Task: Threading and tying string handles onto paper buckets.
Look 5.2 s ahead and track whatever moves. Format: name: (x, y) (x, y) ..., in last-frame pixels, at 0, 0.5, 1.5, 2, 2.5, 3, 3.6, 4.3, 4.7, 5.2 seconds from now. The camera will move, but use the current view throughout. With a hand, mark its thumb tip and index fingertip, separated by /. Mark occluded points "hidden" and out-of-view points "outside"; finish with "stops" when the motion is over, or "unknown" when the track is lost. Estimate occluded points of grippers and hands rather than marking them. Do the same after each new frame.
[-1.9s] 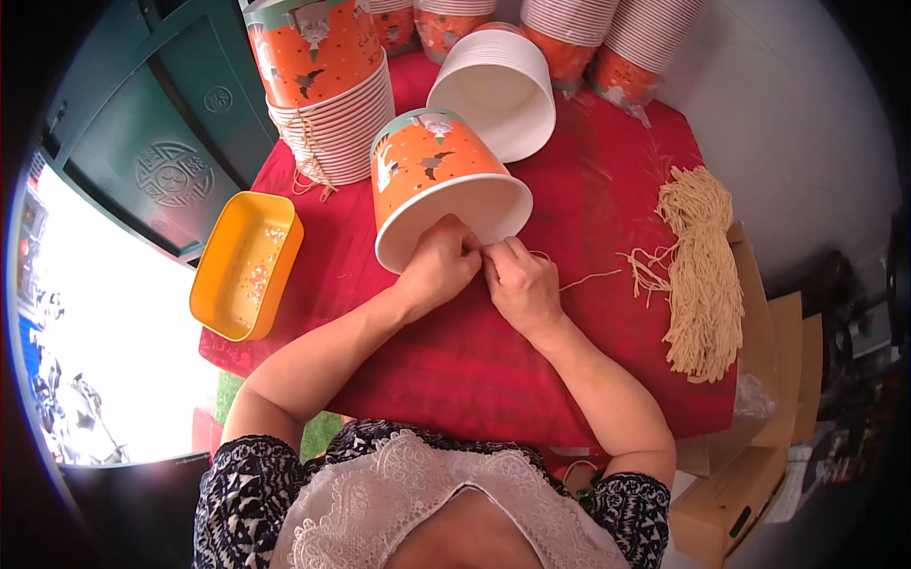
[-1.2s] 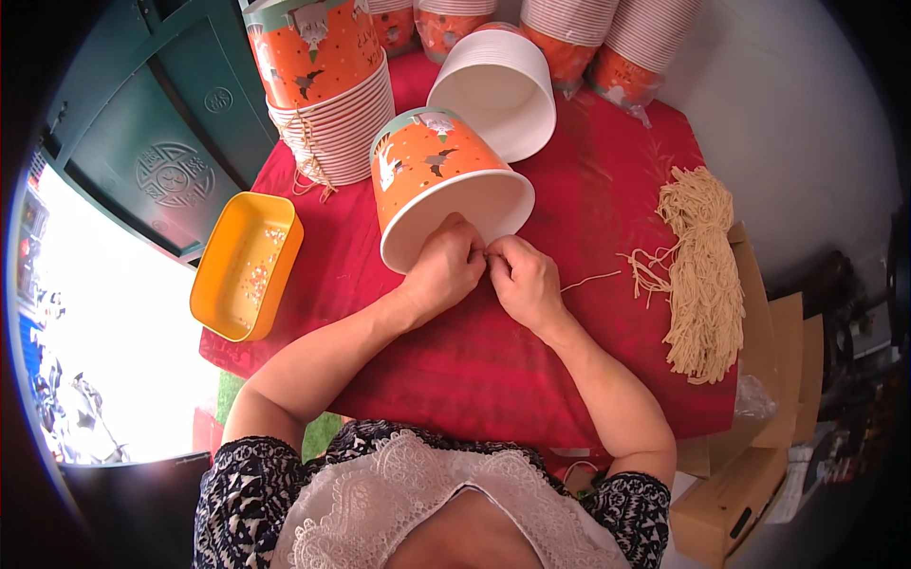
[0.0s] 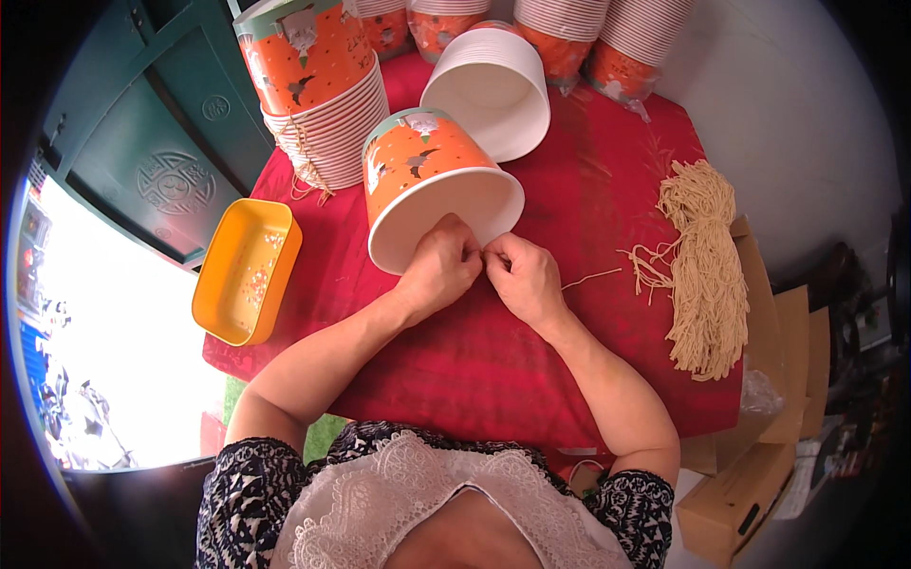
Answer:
orange Halloween paper bucket: (437, 185) (432, 185) (433, 185) (436, 188) (441, 216) (452, 223) (434, 210) (408, 222) stops
beige string: (567, 286) (570, 283) (566, 282) (583, 274) (549, 298) (538, 298) (541, 222) (505, 258) (495, 261) (480, 252)
left hand: (473, 254)/(469, 253) (466, 251)/(464, 250) (466, 245)/(457, 245) (472, 261)/(470, 258) (419, 356)/(467, 313) (395, 306)/(396, 287) (420, 246)/(395, 233) (404, 318)/(401, 290) (478, 354)/(470, 341) (457, 349)/(448, 341)
right hand: (489, 253)/(493, 254) (501, 263)/(496, 255) (500, 271)/(492, 266) (500, 231)/(504, 237) (528, 191)/(533, 191) (534, 210)/(539, 208) (585, 277)/(578, 290) (608, 305)/(584, 343) (582, 301)/(553, 332) (487, 343)/(487, 327)

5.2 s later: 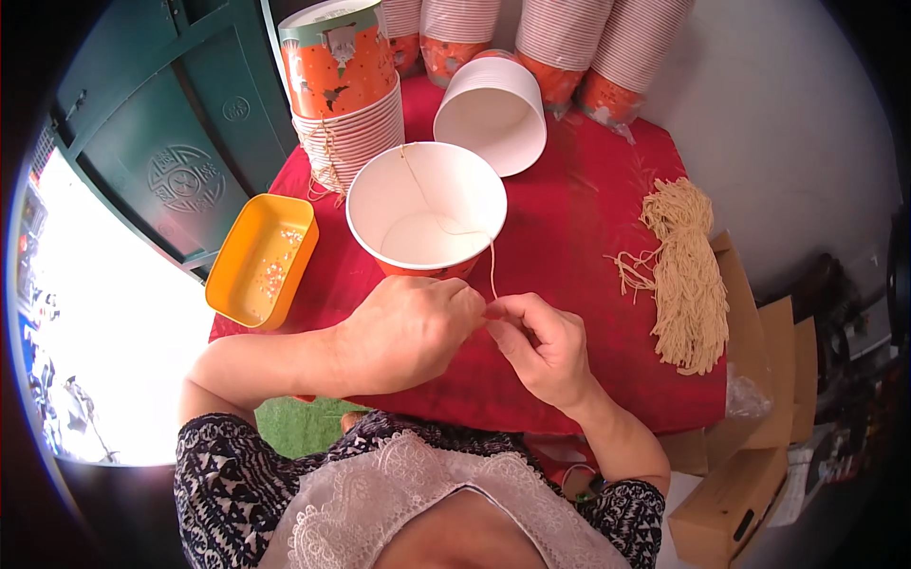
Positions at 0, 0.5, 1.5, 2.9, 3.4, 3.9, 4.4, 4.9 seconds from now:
orange Halloween paper bucket: (426, 212) (436, 215) (429, 212) (429, 212) (445, 191) (457, 202) (441, 202) (440, 206)
beige string: (488, 242) (484, 239) (484, 241) (483, 234) (446, 210) (457, 238) (469, 252) (415, 240)
left hand: (466, 327)/(459, 319) (446, 220)/(437, 220) (447, 258)/(456, 258) (446, 260)/(436, 261) (447, 271)/(445, 269) (452, 279)/(453, 275) (458, 278)/(453, 277) (464, 272)/(465, 272)
right hand: (493, 323)/(493, 307) (492, 304)/(503, 310) (466, 276)/(484, 293) (478, 279)/(492, 259) (494, 268)/(505, 279) (498, 275)/(497, 277) (495, 275)/(492, 274) (495, 272)/(494, 266)

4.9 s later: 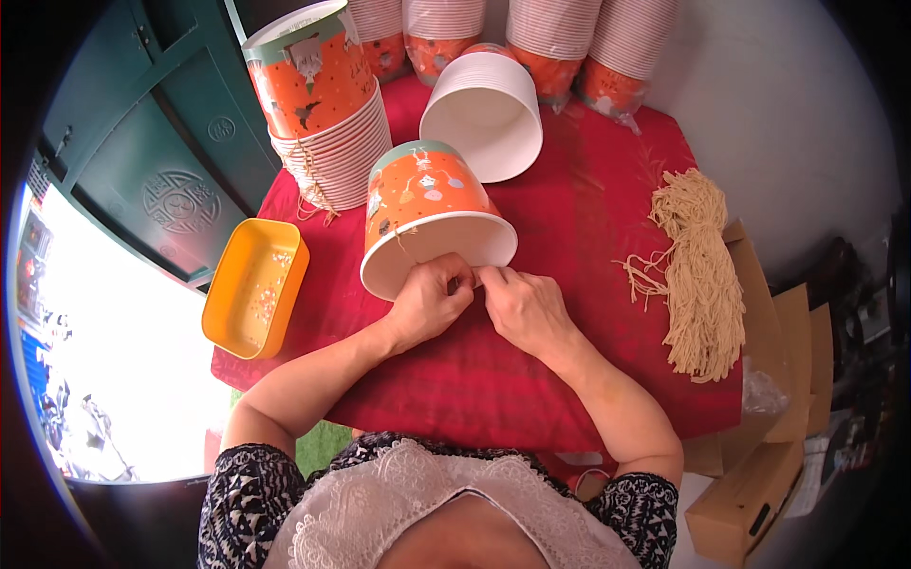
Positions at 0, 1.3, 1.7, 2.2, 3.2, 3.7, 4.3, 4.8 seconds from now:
beige string: (410, 256) (432, 343) (434, 342) (436, 341) (431, 328) (434, 332) (448, 331) (443, 334)
right hand: (496, 286)/(494, 280) (492, 280)/(489, 265) (485, 279)/(481, 267) (486, 272)/(491, 274) (484, 280)/(486, 275) (487, 278)/(486, 271) (490, 277)/(483, 260) (490, 276)/(481, 260)

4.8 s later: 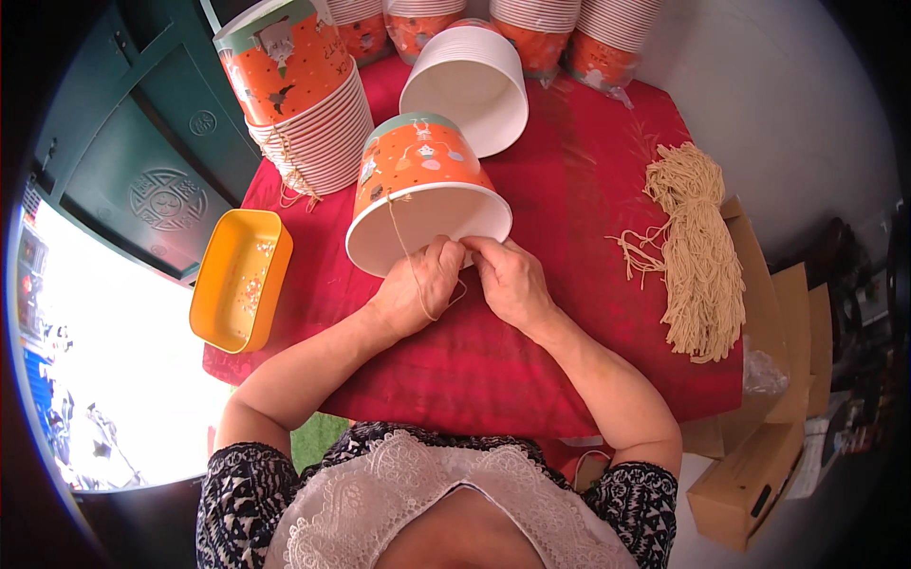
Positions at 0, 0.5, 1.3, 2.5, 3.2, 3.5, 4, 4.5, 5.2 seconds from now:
beige string: (431, 317) (426, 318) (419, 317) (414, 307) (429, 308) (447, 308) (451, 307) (445, 313) (441, 307)
left hand: (452, 275)/(450, 255) (451, 267)/(451, 257) (453, 265)/(450, 260) (451, 257)/(442, 267) (455, 268)/(454, 262) (457, 272)/(459, 263) (458, 263)/(454, 259) (468, 262)/(464, 262) (463, 253)/(462, 263)
right hand: (478, 256)/(468, 239) (477, 262)/(470, 244) (474, 263)/(476, 256) (479, 280)/(477, 270) (481, 273)/(483, 270) (480, 269)/(480, 266) (483, 251)/(487, 243) (482, 263)/(479, 246) (474, 265)/(480, 260)

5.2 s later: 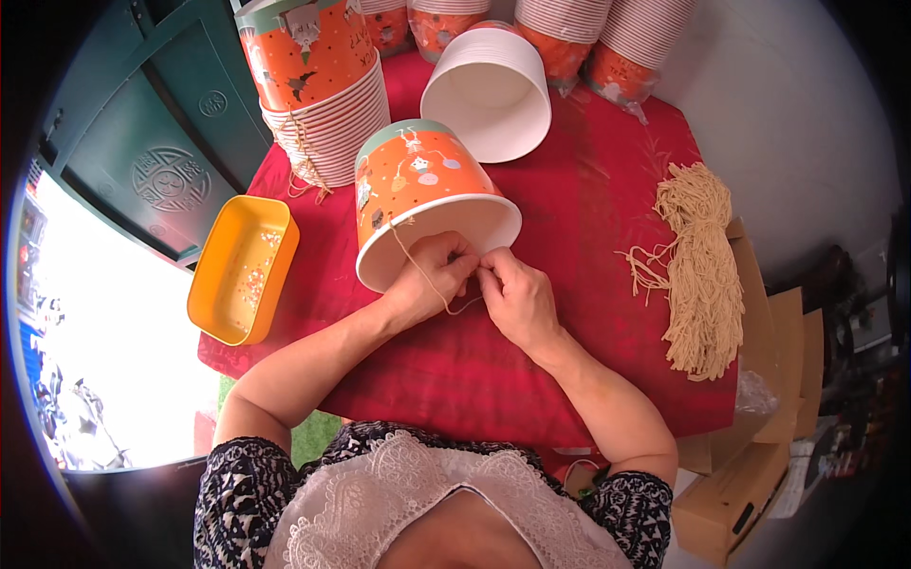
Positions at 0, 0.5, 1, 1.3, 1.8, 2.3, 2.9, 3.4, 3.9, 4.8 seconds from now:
left hand: (473, 257)/(471, 267) (462, 261)/(466, 261) (462, 274)/(461, 270) (465, 276)/(461, 273) (462, 271)/(462, 269) (461, 266)/(459, 261) (463, 275)/(465, 267) (463, 269)/(462, 266) (452, 263)/(450, 264) (448, 256)/(443, 256)

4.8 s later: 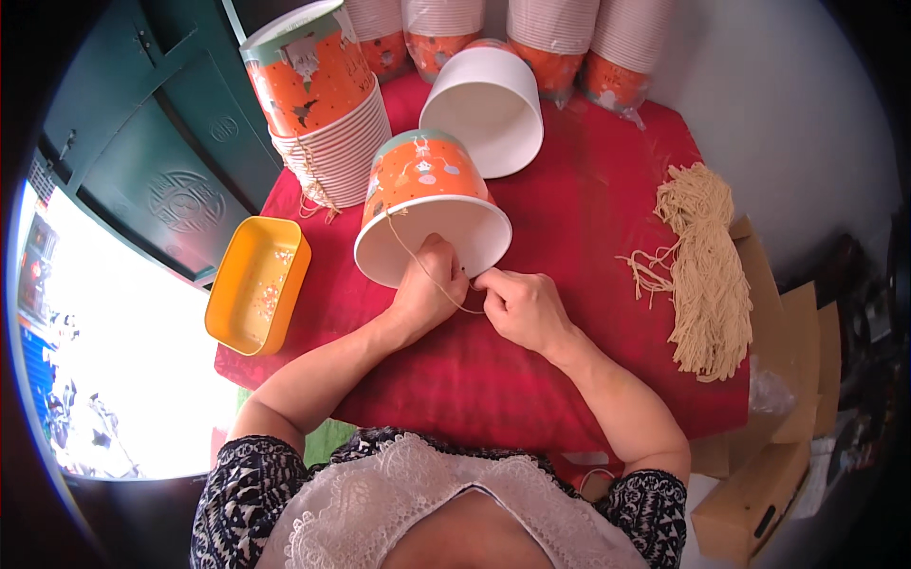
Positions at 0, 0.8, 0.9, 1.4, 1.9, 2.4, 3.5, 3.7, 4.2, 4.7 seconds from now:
orange Halloween paper bucket: (430, 203) (495, 163) (510, 147) (461, 68) (413, 54) (436, 68) (172, 73) (202, 50) (290, 5) (308, 26)
beige string: (458, 306) (501, 286) (505, 264) (485, 222) (434, 175) (457, 167) (199, 160) (260, 117) (319, 63) hidden
left hand: (455, 269)/(450, 269) (460, 318)/(450, 333) (420, 258)/(412, 286) (405, 67)/(434, 69) (411, 82)/(366, 75) (453, 101)/(364, 84) (185, 88)/(130, 117) (202, 63)/(169, 83) (297, 22)/(234, 28) (321, 52)/(246, 37)
right hand: (493, 288)/(494, 287) (549, 213)/(537, 234) (565, 204)/(547, 224) (567, 115)/(564, 94) (468, 158)/(441, 145) (464, 167)/(467, 180) (634, 195)/(624, 173) (632, 206)/(625, 184) (629, 210)/(626, 192) (611, 205)/(608, 190)

